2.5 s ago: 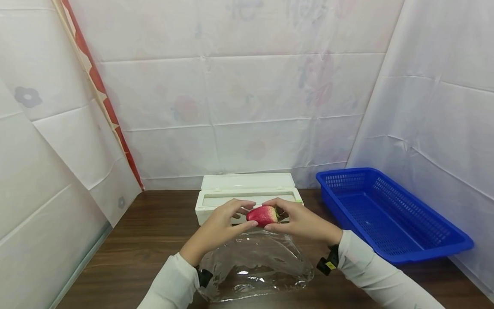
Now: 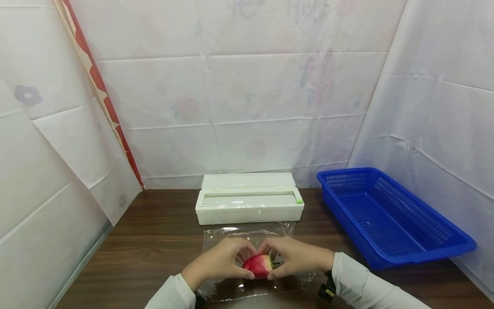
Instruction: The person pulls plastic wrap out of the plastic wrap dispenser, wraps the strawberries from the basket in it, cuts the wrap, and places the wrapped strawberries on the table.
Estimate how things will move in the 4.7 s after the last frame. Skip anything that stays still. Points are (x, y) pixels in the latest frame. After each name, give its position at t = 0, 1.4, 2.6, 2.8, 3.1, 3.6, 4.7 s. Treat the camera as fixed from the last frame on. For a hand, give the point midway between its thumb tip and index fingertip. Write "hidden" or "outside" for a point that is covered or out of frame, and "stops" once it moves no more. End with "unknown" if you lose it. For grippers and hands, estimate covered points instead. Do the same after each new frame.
left hand: (249, 269) (244, 272) (232, 297) (231, 294) (232, 296) (230, 288) (236, 265)
right hand: (256, 268) (261, 271) (281, 289) (282, 287) (280, 290) (279, 285) (268, 261)

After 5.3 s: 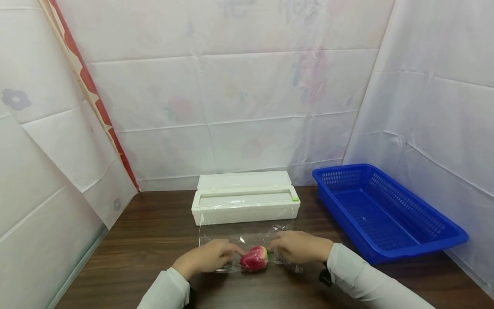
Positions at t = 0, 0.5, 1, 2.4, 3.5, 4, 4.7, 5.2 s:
red strawberry: (255, 259) (253, 254) (254, 254) (254, 252) (250, 254) (250, 253) (251, 249) (249, 247)
clear plastic wrap sheet: (249, 245) (249, 241) (249, 241) (261, 239) (249, 234) stops
left hand: (233, 259) (230, 252) (226, 253) (251, 256) (243, 255) (241, 256) (240, 251) (234, 249)
right hand: (265, 253) (263, 248) (265, 250) (285, 248) (249, 256) (249, 253) (248, 251) (246, 245)

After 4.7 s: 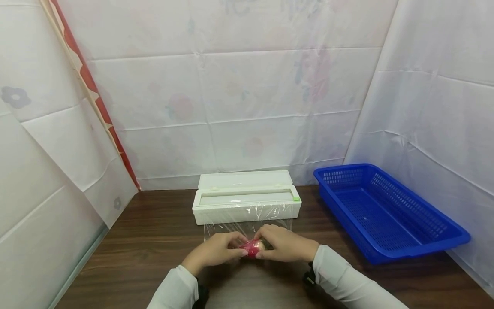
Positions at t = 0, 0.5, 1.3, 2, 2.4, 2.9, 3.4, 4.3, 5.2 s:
red strawberry: (252, 249) (250, 246) (249, 244) (249, 241) (250, 238) (252, 235) stops
left hand: (241, 251) (235, 249) (243, 243) (242, 240) (244, 237) (243, 230) stops
right hand: (249, 250) (247, 245) (246, 240) (247, 236) (247, 233) (248, 229) (248, 226) (248, 224) (241, 233)

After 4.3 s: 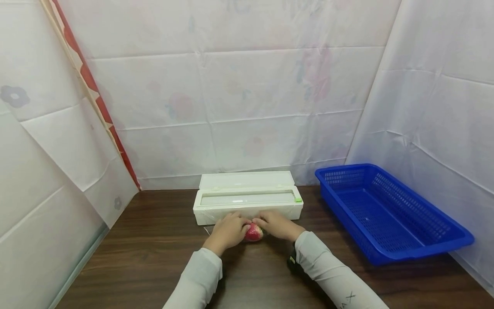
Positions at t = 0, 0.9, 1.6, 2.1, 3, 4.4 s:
clear plastic wrap sheet: (252, 232) (249, 233) (239, 233) (239, 232) (246, 232) (246, 232)
left hand: (243, 227) (243, 229) (193, 203) stops
right hand: (249, 224) (243, 234) (241, 234) (240, 234) (282, 195) (288, 204)

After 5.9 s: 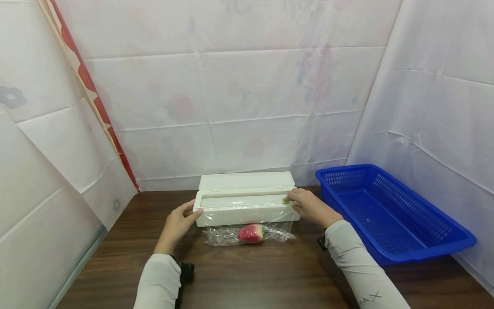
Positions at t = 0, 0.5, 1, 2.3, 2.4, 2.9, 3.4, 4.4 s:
green slide cutter: (286, 202) (284, 202) (282, 202) (281, 203) (280, 202) (279, 201) (277, 202) (272, 202)
right hand: (283, 205) (281, 205) (274, 202) (273, 206) stops

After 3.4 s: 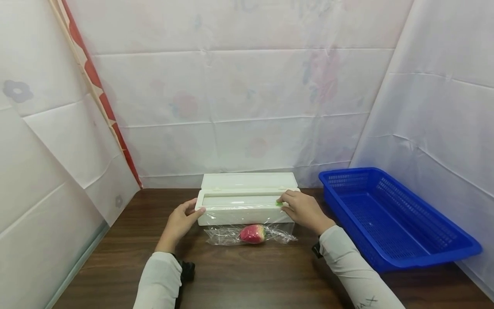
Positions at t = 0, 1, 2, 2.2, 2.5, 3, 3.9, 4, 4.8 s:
green slide cutter: (279, 203) (274, 203) (271, 203) (271, 204) (271, 204) (271, 203) (270, 203) (269, 203) (265, 203)
right hand: (273, 207) (271, 206) (269, 205) (272, 200) (272, 196) (261, 203) (261, 207) stops

